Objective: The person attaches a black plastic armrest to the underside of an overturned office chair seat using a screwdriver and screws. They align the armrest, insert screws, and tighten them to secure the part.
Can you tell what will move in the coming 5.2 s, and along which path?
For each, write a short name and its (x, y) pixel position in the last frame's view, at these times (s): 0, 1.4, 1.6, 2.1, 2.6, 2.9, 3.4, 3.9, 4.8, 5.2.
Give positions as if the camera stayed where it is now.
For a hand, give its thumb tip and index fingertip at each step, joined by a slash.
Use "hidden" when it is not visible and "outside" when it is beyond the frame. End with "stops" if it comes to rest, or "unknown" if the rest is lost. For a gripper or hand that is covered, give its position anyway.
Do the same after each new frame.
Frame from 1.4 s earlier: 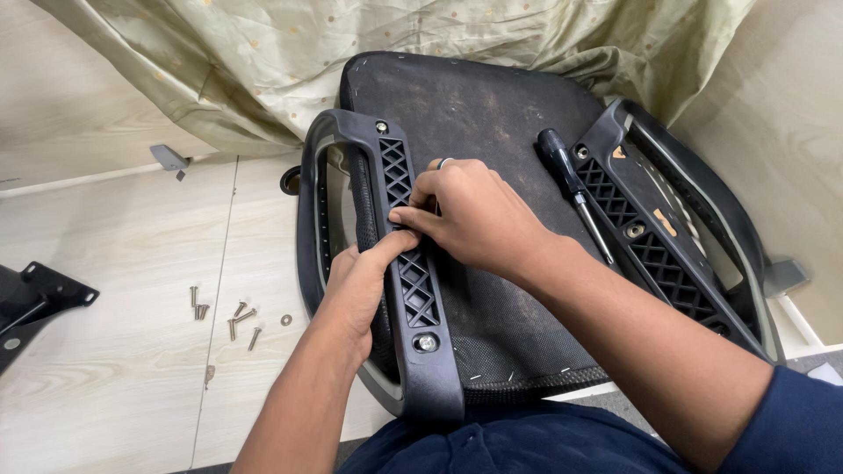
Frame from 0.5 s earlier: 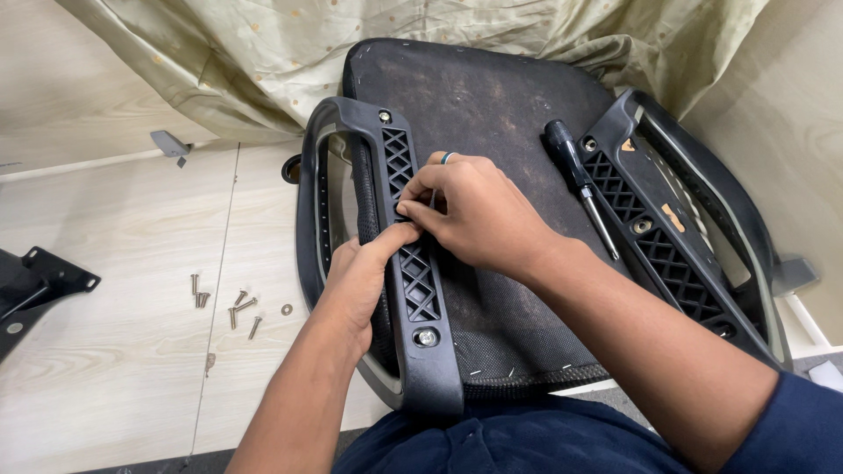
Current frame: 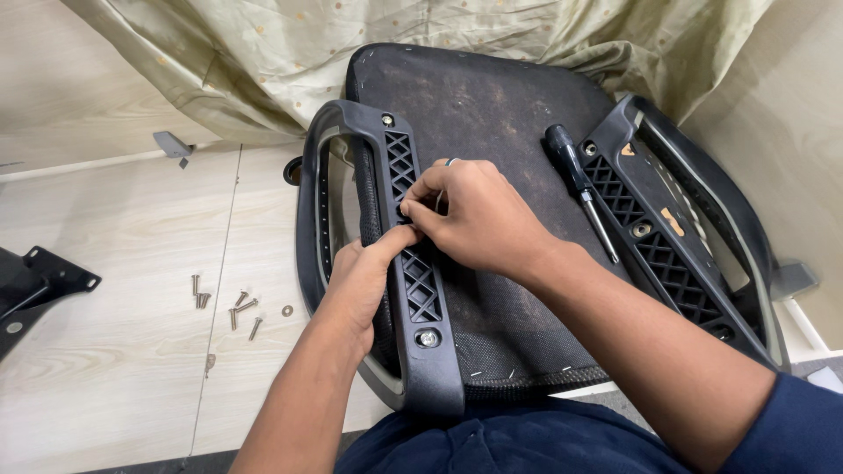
black-handled screwdriver: (582, 188) (582, 162) (574, 194) (529, 174) (482, 116) (464, 115) (469, 94) (475, 87) (502, 83) (505, 79)
black plastic armrest: (416, 266) (407, 257) (407, 259) (404, 256) stops
left hand: (413, 227)/(426, 237) (417, 224)/(405, 256) (419, 227)/(408, 256) (409, 212)/(408, 243) (392, 167)/(390, 206) (396, 164)/(396, 208) (420, 224)/(397, 240) (413, 223)/(402, 246) (413, 220)/(407, 237) (414, 224)/(407, 238)
right hand: (406, 207)/(409, 200) (561, 206)/(588, 172) (556, 209)/(585, 207) (520, 190)/(509, 188) (462, 75)/(439, 123) (434, 90)/(438, 113) (463, 80)/outside (463, 92)/outside (468, 84)/outside (483, 56)/outside

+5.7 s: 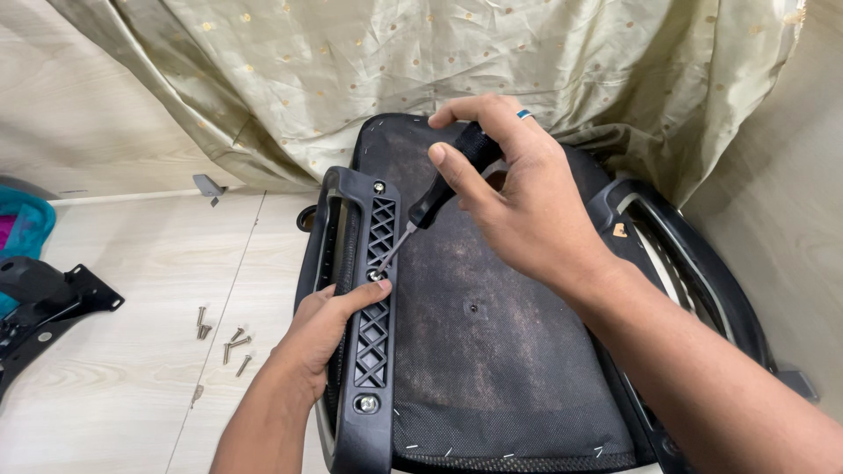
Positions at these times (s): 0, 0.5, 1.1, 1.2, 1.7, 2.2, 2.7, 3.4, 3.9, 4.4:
right hand: (440, 157)/(441, 121) (436, 150)/(432, 67) (440, 157)/(421, 81) (434, 160)/(417, 98) (428, 167)/(418, 134) (430, 162)/(419, 137) (430, 172)/(411, 133) (443, 171)/(438, 154) (435, 165)/(418, 115) (449, 159)/(432, 83)

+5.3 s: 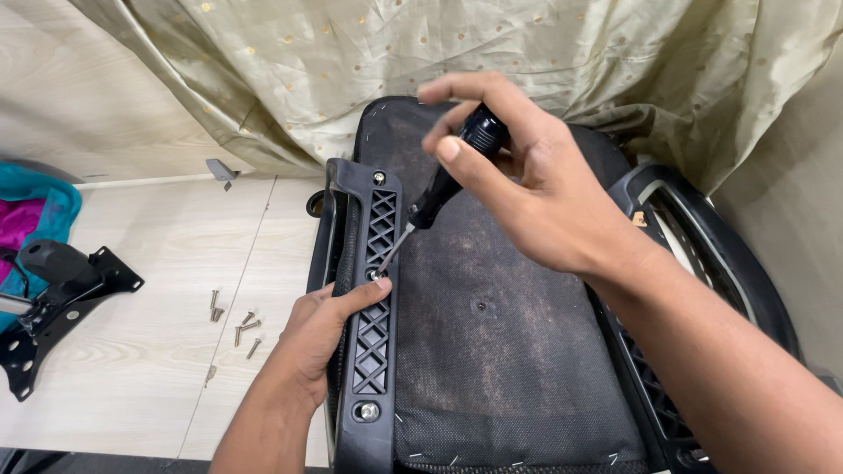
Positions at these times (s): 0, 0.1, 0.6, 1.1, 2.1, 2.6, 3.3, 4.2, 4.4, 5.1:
black-handled screwdriver: (427, 208) (428, 205) (432, 210) (428, 206) (422, 208) (404, 204) (404, 209) (406, 211) (413, 209) (422, 220)
left hand: (384, 288)/(381, 302) (386, 289)/(381, 304) (389, 286)/(380, 309) (394, 286)/(389, 319) (397, 292)/(390, 307) (395, 293)/(391, 307) (395, 292)/(387, 300) stops
right hand: (443, 150)/(423, 94) (443, 152)/(427, 102) (442, 155)/(426, 127) (452, 149)/(437, 59) (428, 154)/(407, 82) (406, 149)/(379, 62) (398, 152)/(361, 86) (410, 180)/(397, 142) (430, 175)/(458, 158) (434, 212)/(434, 199)

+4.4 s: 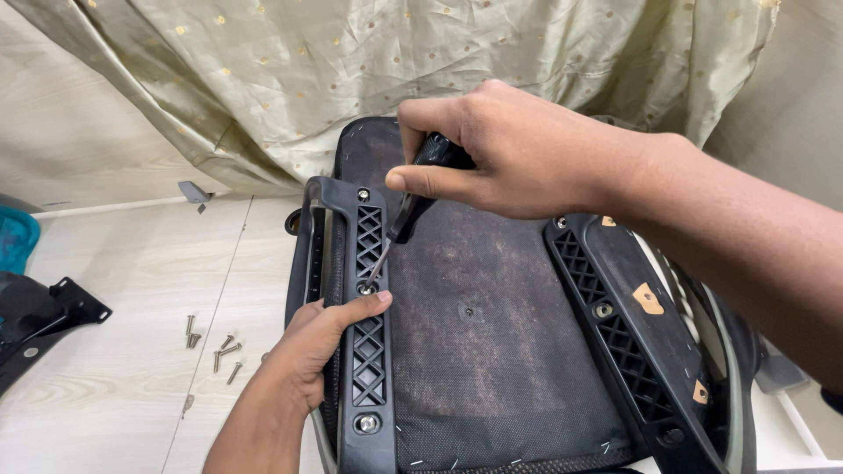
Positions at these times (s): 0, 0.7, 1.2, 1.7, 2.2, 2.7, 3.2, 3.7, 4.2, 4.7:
black-handled screwdriver: (403, 221) (414, 230) (415, 228) (398, 223) (391, 228) (399, 221) (409, 233) (398, 234) (389, 234) (388, 229)
left hand: (382, 302)/(378, 314) (383, 303)/(376, 318) (383, 303)/(374, 321) (385, 302)/(377, 317) (384, 302)/(375, 317) (383, 301)/(378, 317) (353, 298)/(367, 311) (373, 305)/(374, 319) stops
right hand: (419, 188)/(444, 172) (427, 222)/(424, 210) (452, 226)/(471, 191) (401, 215)/(409, 185) (405, 212)/(387, 188) (433, 205)/(423, 171) (433, 247)/(401, 222) (412, 243)/(397, 227) (398, 228)/(394, 219) (414, 229)/(421, 213)

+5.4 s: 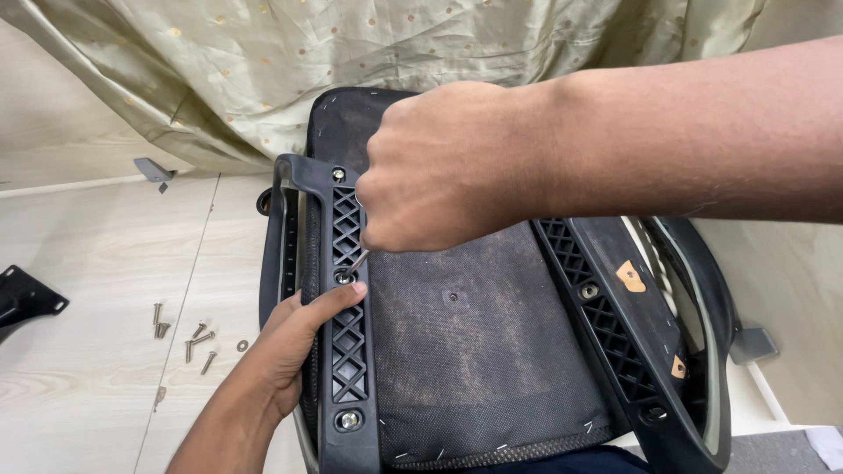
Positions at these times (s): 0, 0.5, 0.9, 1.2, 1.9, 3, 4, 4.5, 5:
black-handled screwdriver: (364, 255) (368, 245) (363, 250) (361, 258) (412, 195) (390, 132) (346, 68) (337, 74) (347, 74)
left hand: (359, 291)/(352, 306) (357, 292)/(355, 304) (359, 292)/(356, 306) (359, 293)/(357, 304) (337, 269)/(352, 301) (336, 172)/(352, 203) (336, 173)/(354, 213) stops
right hand: (406, 215)/(422, 198) (389, 242)/(407, 205) (380, 246)/(415, 226) (377, 250)/(418, 240) (442, 195)/(443, 179) (406, 135)/(390, 120) (313, 8)/(326, 0) (352, 41)/(320, 6) (336, 35)/outside

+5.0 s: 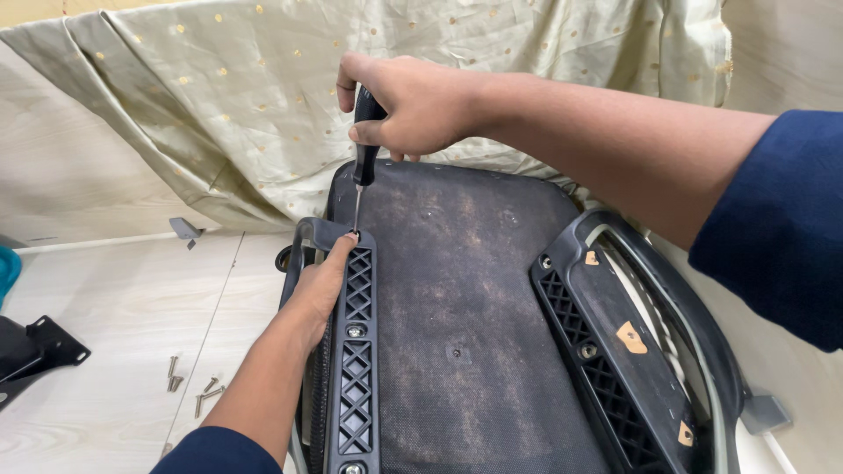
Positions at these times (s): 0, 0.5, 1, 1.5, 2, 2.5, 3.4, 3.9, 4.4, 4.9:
black-handled screwdriver: (365, 161) (367, 159) (366, 161) (372, 159) (384, 161) (383, 160) (384, 160) (379, 161) (386, 161) (390, 166)
left hand: (355, 238)/(365, 272) (362, 248)/(367, 274) (362, 245)/(360, 269) (365, 245)/(347, 270) (360, 245)/(346, 268) (359, 245)/(356, 265) (362, 246)/(355, 272) (363, 246)/(348, 269) (362, 247)/(356, 273) (362, 247)/(357, 278)
right hand: (357, 133)/(354, 103) (358, 118)/(370, 102) (362, 119)/(368, 104) (368, 114)/(379, 93) (382, 114)/(395, 109) (392, 124)/(383, 101) (386, 121)/(394, 103) (374, 112)/(390, 107) (392, 117)/(396, 106) (391, 119)/(403, 118)

